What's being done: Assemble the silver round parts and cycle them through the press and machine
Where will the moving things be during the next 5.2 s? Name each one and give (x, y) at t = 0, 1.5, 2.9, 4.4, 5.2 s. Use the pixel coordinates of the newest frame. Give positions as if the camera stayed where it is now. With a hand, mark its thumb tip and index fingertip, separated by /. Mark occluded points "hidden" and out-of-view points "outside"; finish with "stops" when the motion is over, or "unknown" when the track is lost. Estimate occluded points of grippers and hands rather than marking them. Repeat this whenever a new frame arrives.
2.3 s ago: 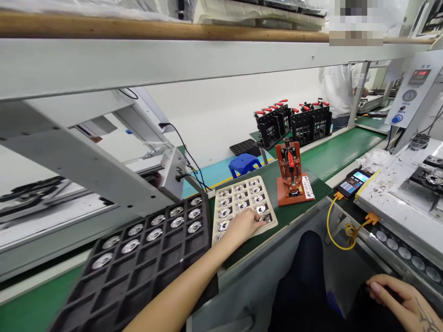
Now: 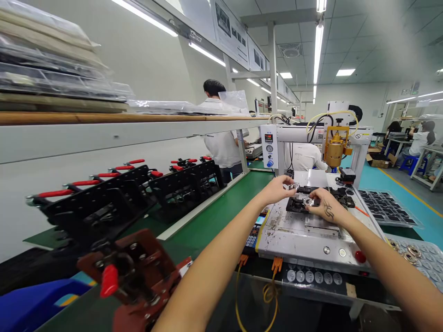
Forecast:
silver watch case: (309, 201) (300, 196) hidden hidden hidden
silver watch case: (291, 187) (330, 305) (329, 289) (310, 309) (312, 313)
round silver case back: hidden hidden (350, 300) (319, 322) (321, 325)
left hand: (295, 193)/(294, 186) (329, 322)/(335, 303) (334, 314)/(325, 291) (313, 315)/(319, 302) (318, 322)/(323, 306)
right hand: (308, 207)/(310, 201) (350, 297)/(339, 288) (350, 295)/(350, 297) (325, 316)/outside (325, 320)/outside

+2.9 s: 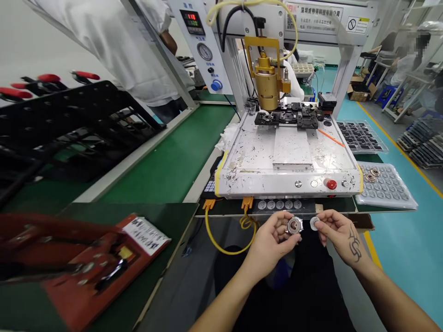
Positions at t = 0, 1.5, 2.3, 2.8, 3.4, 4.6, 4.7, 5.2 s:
silver watch case: (295, 225) (283, 251) (286, 250) (276, 249) (234, 267) (105, 262) (109, 260) (89, 286)
round silver case back: (315, 223) (284, 251) (286, 251) (277, 247) (238, 264) (121, 253) (124, 251) (103, 277)
left hand: (300, 237)/(293, 220) (276, 252)/(285, 234) (282, 253)/(289, 236) (273, 257)/(275, 231) (239, 267)/(239, 268) (86, 295)/(88, 294) (107, 283)/(105, 278) outside
right hand: (316, 221)/(315, 220) (290, 246)/(297, 254) (290, 246)/(297, 254) (280, 251)/(277, 251) (248, 275)/(224, 262) (131, 260)/(119, 254) (129, 259)/(119, 254) (112, 281)/(87, 285)

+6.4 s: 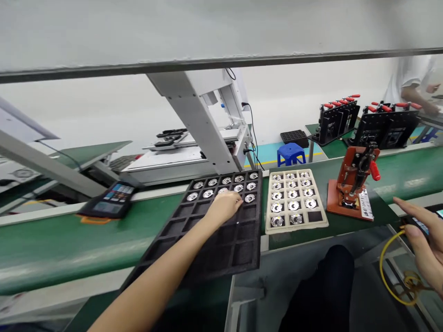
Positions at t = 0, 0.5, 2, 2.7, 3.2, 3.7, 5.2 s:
silver watch case: (296, 219) (298, 211) hidden outside outside outside outside
right hand: (405, 224)/(398, 203) (427, 285)/(415, 267) unknown

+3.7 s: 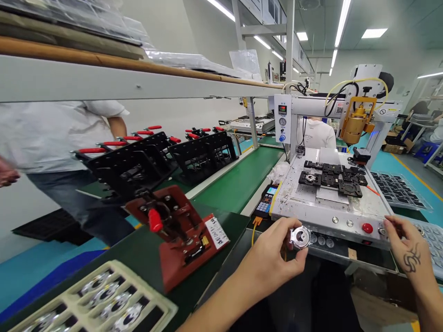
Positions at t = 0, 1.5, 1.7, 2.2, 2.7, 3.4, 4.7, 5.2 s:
silver watch case: (300, 237) (310, 247) (310, 246) (312, 244) (323, 264) (326, 253) (307, 268) (307, 267)
round silver case back: hidden hidden hidden hidden hidden (353, 261) (324, 272) (323, 266)
left hand: (298, 250)/(302, 230) (311, 260)/(311, 241) (312, 259)/(311, 241) (311, 257)/(313, 239) (323, 274)/(328, 260) (324, 262)/(328, 251) (302, 263)/(308, 256) (302, 262)/(307, 254)
right hand: (384, 221)/(383, 218) (384, 230)/(389, 226) (384, 229)/(388, 226) (383, 253)/(379, 250) (337, 251)/(330, 245) (357, 267)/(354, 267) (326, 263)/(332, 278) (326, 260)/(330, 275)

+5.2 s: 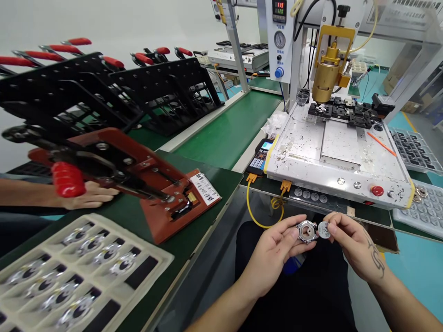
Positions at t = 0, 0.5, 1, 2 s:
silver watch case: (307, 231) (308, 232) (303, 236) (42, 217)
left hand: (302, 228)/(307, 217) (314, 245)/(308, 218) (314, 255)/(305, 223) (59, 202)/(53, 201)

